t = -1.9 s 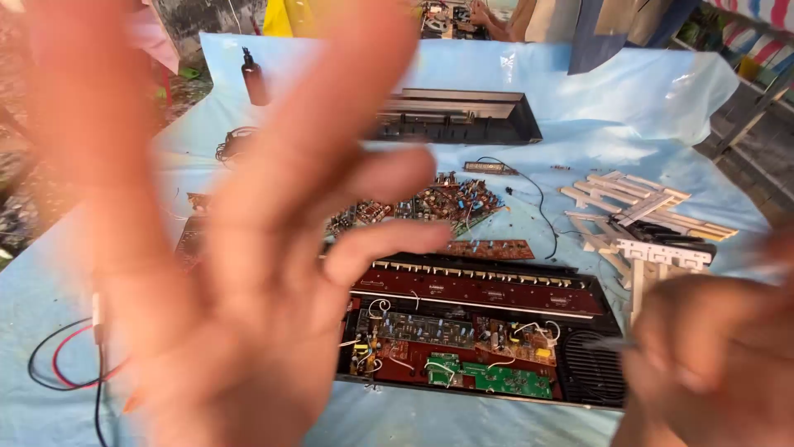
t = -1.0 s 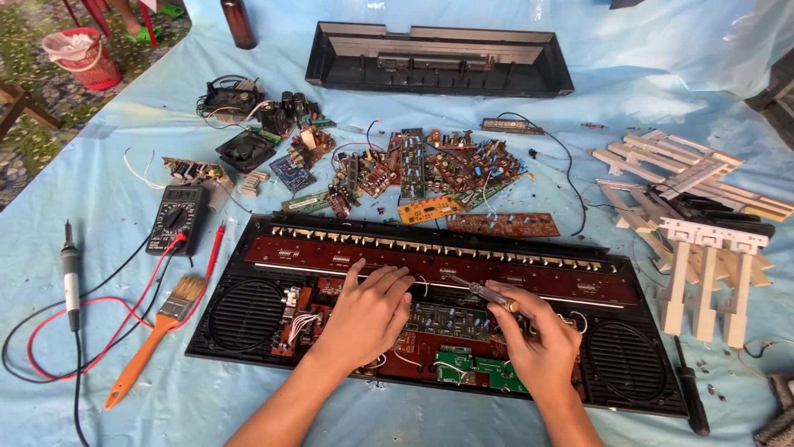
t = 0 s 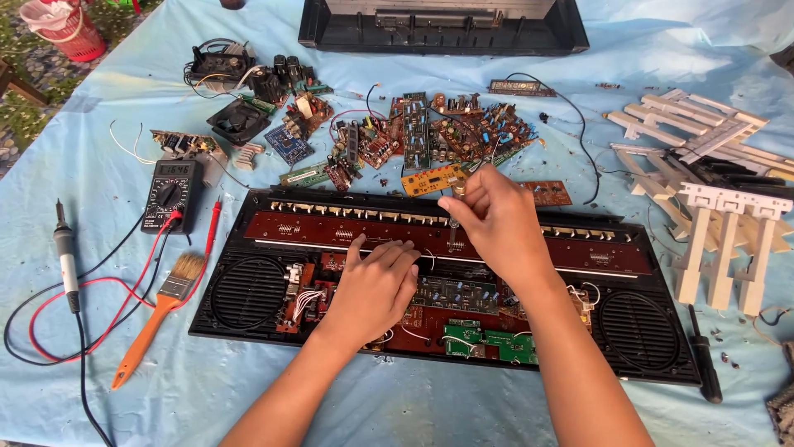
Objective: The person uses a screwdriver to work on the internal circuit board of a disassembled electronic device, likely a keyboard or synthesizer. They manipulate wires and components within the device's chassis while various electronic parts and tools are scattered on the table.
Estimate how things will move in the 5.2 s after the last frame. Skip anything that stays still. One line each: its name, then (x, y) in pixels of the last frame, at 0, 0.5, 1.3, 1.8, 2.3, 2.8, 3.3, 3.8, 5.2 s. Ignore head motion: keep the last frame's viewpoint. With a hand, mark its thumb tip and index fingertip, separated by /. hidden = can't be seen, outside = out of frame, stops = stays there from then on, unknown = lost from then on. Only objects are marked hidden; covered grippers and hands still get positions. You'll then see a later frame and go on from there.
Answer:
clear-handled tester screwdriver with brass cap: (455, 209) (462, 214) (533, 269) (535, 268) (534, 269) (567, 282) (543, 296) (537, 303) (518, 304)
left hand: (414, 267)/(419, 258) (413, 268)/(417, 259) (413, 273)/(422, 258) (414, 274)/(423, 260) (416, 272)/(424, 260) (419, 267)/(413, 274) (410, 274)/(412, 285) (408, 264)/(410, 249) (389, 258)/(384, 258)
right hand: (452, 203)/(460, 195) (462, 210)/(458, 201) (540, 272)/(542, 250) (539, 269)/(548, 256) (534, 273)/(533, 259) (568, 282)/(572, 264) (545, 289)/(536, 274) (547, 296)/(534, 278) (514, 308)/(525, 303)

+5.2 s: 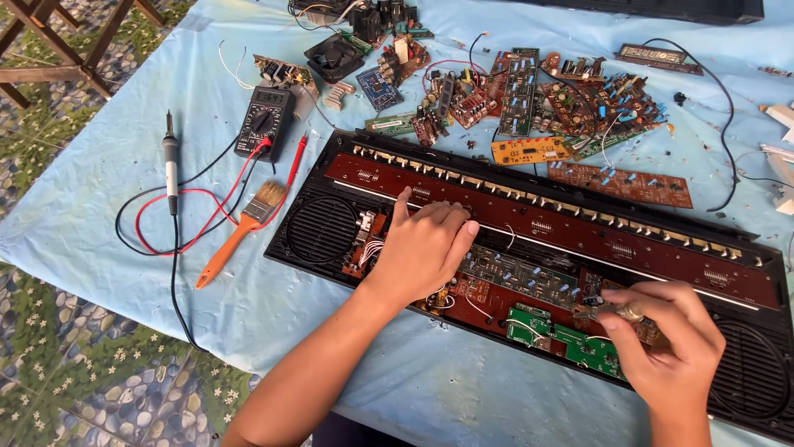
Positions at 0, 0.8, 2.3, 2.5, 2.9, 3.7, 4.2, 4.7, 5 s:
clear-handled tester screwdriver with brass cap: (610, 309) (610, 305) (611, 293) (607, 294) (600, 295) (589, 292) (578, 299) (582, 300) (566, 295)
left hand: (472, 227)/(464, 225) (479, 228)/(471, 222) (508, 289)/(510, 269) stops
right hand: (605, 312)/(620, 310) (613, 308)/(624, 297) (611, 296)/(628, 293) (602, 294)/(621, 290) (590, 294)/(601, 285) (583, 293)/(583, 281) (565, 301)/(574, 287) (572, 301)/(576, 280) (560, 298)/(564, 278)

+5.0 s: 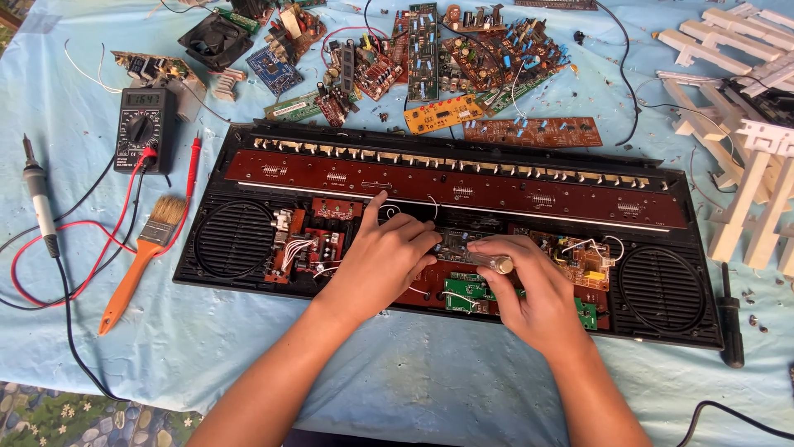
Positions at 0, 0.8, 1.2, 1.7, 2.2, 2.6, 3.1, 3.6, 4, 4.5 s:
clear-handled tester screwdriver with brass cap: (483, 261) (461, 269) (465, 269) (510, 249) (662, 249) (651, 249) (633, 239) (629, 240) (610, 236) (629, 237)
left hand: (432, 260)/(435, 241) (404, 249)/(439, 227) (411, 223)/(430, 208) (406, 212)/(418, 191) (431, 236)/(426, 228) (463, 290)/(453, 250) (463, 293)/(455, 256) stops
right hand: (478, 265)/(477, 244) (455, 273)/(454, 257) (458, 274)/(459, 257) (509, 260)/(521, 242) (673, 262)/(760, 265) (670, 241)/(700, 227) (640, 227)/(677, 215) (633, 226)/(670, 217) (602, 240)/(635, 220) (624, 236)/(667, 220)

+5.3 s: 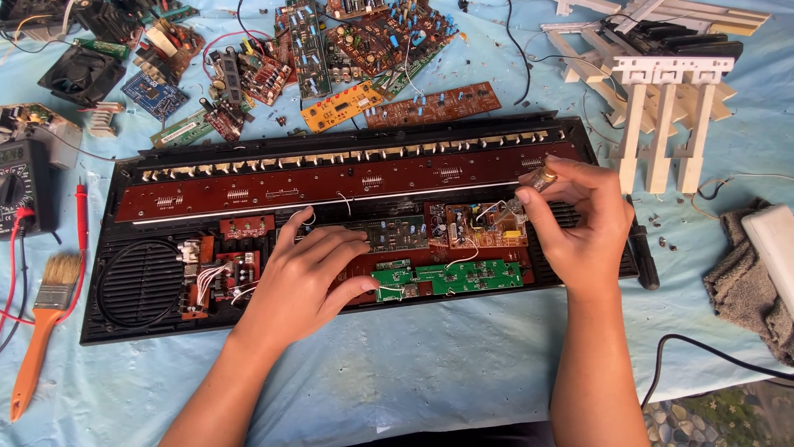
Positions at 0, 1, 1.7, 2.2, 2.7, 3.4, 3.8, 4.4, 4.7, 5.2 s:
clear-handled tester screwdriver with brass cap: (526, 192) (507, 195) (567, 184) (502, 223) (496, 229) (493, 230) (493, 230) (496, 232) (490, 231) (484, 232)
left hand: (378, 285)/(365, 251) (378, 284)/(365, 251) (377, 284)/(364, 251) (376, 285)/(363, 252) (377, 284)/(364, 253) (378, 307)/(374, 258) (380, 305)/(373, 261) (378, 271)/(379, 240) (379, 241)/(378, 220) (384, 255)/(381, 220)
right hand: (521, 193)/(553, 169) (505, 197)/(529, 169) (579, 185)/(607, 165) (443, 234)/(448, 213) (442, 245)/(438, 233) (443, 247)/(444, 239) (444, 246)/(443, 235) (444, 249)/(444, 238) (440, 241)/(438, 229) (439, 248)/(432, 237)

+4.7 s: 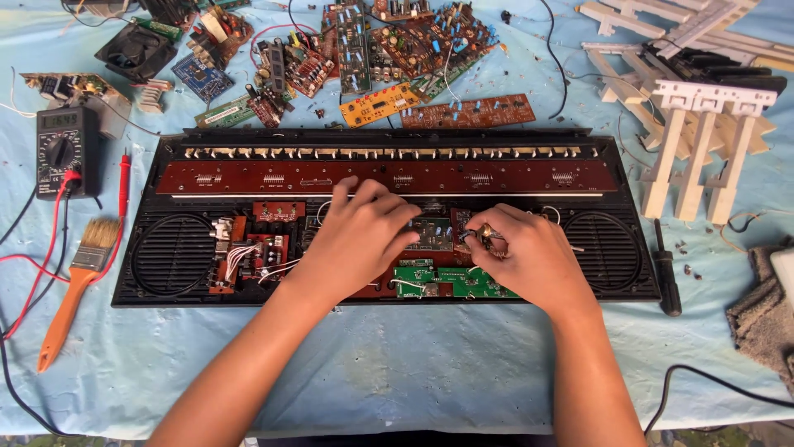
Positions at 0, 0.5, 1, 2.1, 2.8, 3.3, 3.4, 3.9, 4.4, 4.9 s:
clear-handled tester screwdriver with brass cap: (524, 240) (518, 240) (517, 240) (559, 239) (562, 240) (570, 232) (574, 228) (640, 207) (595, 212) (521, 242)
left hand: (412, 239)/(412, 219) (413, 254)/(414, 220) (411, 252)/(414, 216) (440, 256)/(446, 226) (462, 257)/(474, 211) (459, 256)/(477, 207) (461, 256)/(479, 207) (383, 225)/(380, 212) (374, 230)/(376, 228) (371, 234)/(369, 244)
right hand: (472, 245)/(472, 233) (470, 252)/(465, 240) (474, 252)/(466, 237) (504, 241)/(494, 220) (509, 247)/(496, 219) (521, 230)/(506, 213) (532, 218)/(521, 203) (622, 176)/(613, 180) (577, 187)/(570, 188) (477, 242)/(475, 206)

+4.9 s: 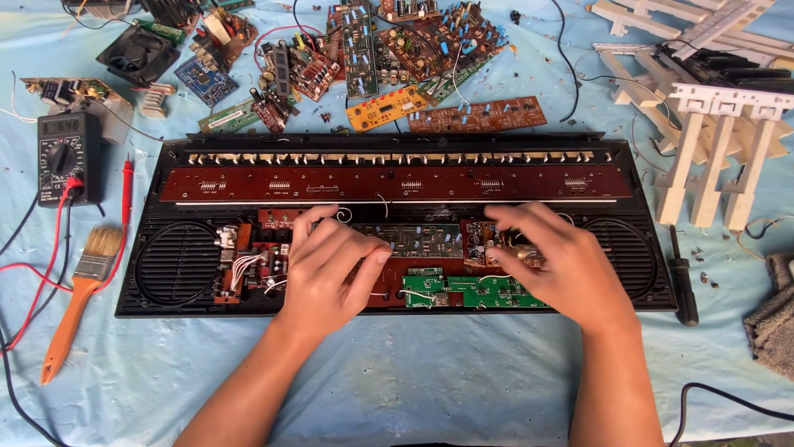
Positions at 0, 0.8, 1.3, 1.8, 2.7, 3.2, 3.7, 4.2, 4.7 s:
clear-handled tester screwdriver with brass cap: (536, 253) (528, 254) (537, 245) (585, 238) hidden hidden hidden hidden hidden
left hand: (381, 247)/(380, 256) (389, 248)/(385, 256) (389, 248)/(386, 256) (368, 251)/(366, 262) (354, 254)/(362, 269) (429, 325)/(424, 255) (412, 312)/(435, 245) stops
right hand: (490, 252)/(488, 215) (483, 258)/(478, 246) (488, 244)/(485, 229) (565, 225)/(558, 237) (579, 239)/(560, 258) (579, 250)/(556, 258) stops

